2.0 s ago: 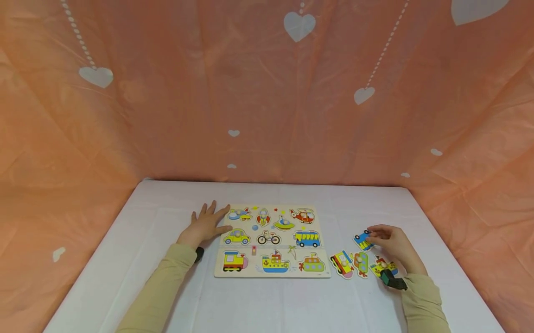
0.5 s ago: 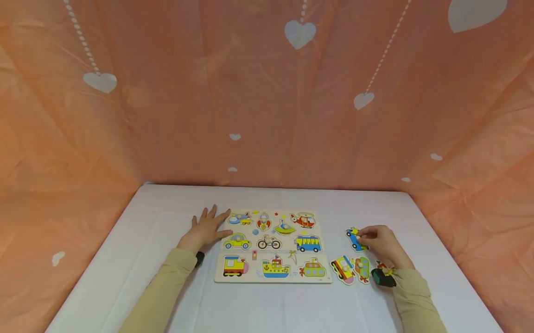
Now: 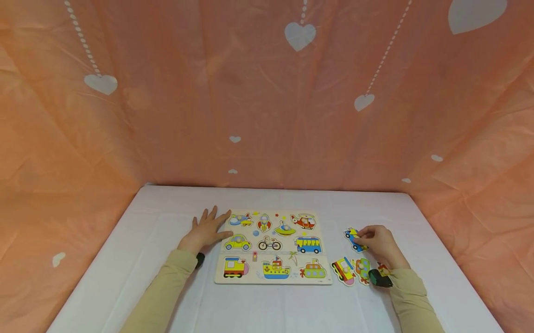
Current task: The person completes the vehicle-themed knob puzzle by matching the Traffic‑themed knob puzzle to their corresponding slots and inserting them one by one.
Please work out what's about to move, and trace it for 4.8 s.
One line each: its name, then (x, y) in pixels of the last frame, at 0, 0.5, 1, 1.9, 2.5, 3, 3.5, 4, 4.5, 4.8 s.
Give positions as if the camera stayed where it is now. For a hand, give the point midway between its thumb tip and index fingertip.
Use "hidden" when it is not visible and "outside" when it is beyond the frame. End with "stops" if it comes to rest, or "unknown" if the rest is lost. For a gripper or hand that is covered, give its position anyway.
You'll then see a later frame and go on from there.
blue and yellow bus puzzle piece: (356, 240) (351, 241) (343, 239) (315, 238) (308, 242) stops
right hand: (352, 239) (349, 240) (341, 238) (314, 236) (306, 239) (304, 242) (303, 243) (303, 244) (309, 242) (321, 241)

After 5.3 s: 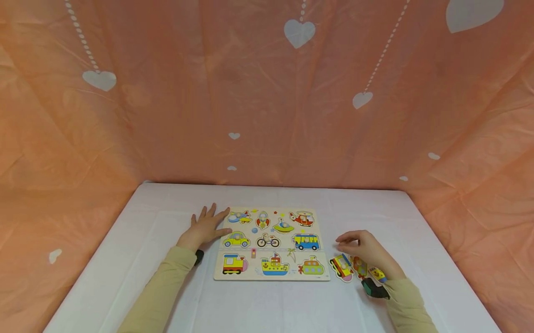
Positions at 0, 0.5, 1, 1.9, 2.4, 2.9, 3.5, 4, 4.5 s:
yellow and red train puzzle piece: (341, 267) (341, 267) (341, 268) (341, 267) (341, 264) (341, 261) (334, 251) (316, 247) (293, 250)
right hand: (334, 246) (338, 258) (338, 264) (339, 267) (339, 263) (338, 260) (331, 252) (313, 248) (290, 250)

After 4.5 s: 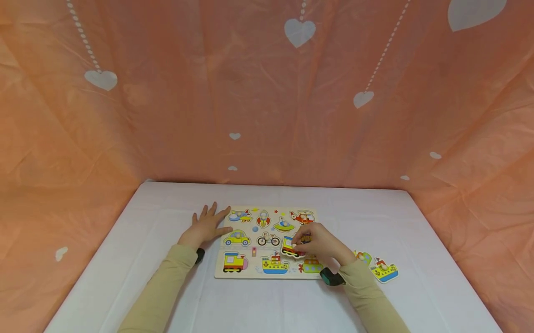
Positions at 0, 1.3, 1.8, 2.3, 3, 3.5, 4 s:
yellow and red train puzzle piece: (293, 249) (250, 258) (239, 259) (235, 261) stops
right hand: (290, 249) (246, 257) (236, 258) (231, 261) stops

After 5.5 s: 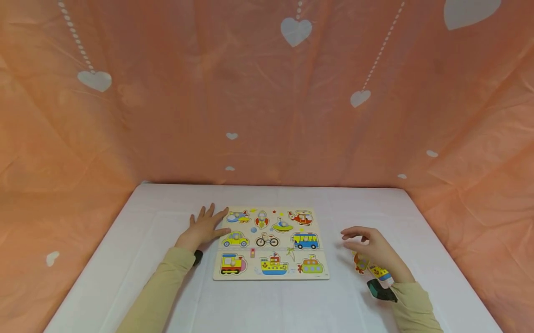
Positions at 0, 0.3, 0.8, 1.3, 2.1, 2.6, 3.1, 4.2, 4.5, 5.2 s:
yellow and blue ship puzzle piece: (381, 274) (381, 274) (381, 274) (383, 271) (382, 269) (381, 268) (362, 252) (310, 248) (301, 249) (284, 255)
right hand: (340, 240) (364, 246) (376, 260) (377, 266) (377, 267) (377, 266) (358, 249) (306, 246) (297, 248) (279, 253)

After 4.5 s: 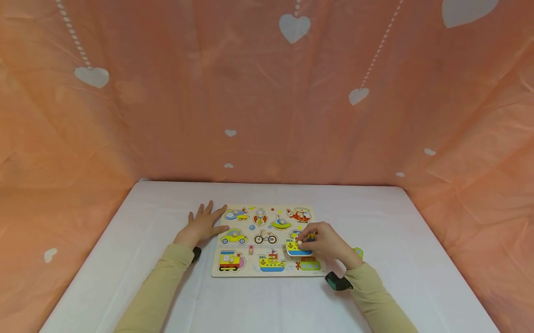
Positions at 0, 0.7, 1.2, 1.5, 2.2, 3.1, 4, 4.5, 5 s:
yellow and blue ship puzzle piece: (299, 246) (282, 252) (274, 260) stops
right hand: (295, 245) (278, 250) (269, 258) (268, 260) (266, 261) (266, 261) (299, 250) (324, 246) (342, 248)

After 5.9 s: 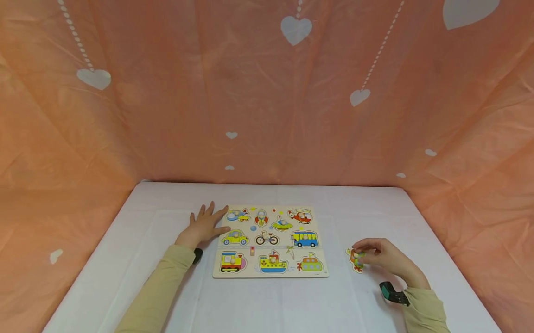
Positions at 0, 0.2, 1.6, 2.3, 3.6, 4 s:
green submarine puzzle piece: (357, 259) (356, 259) (356, 258) (347, 256) (311, 263) (311, 264)
right hand: (353, 255) (352, 256) (351, 257) (345, 254) (311, 259) (309, 261)

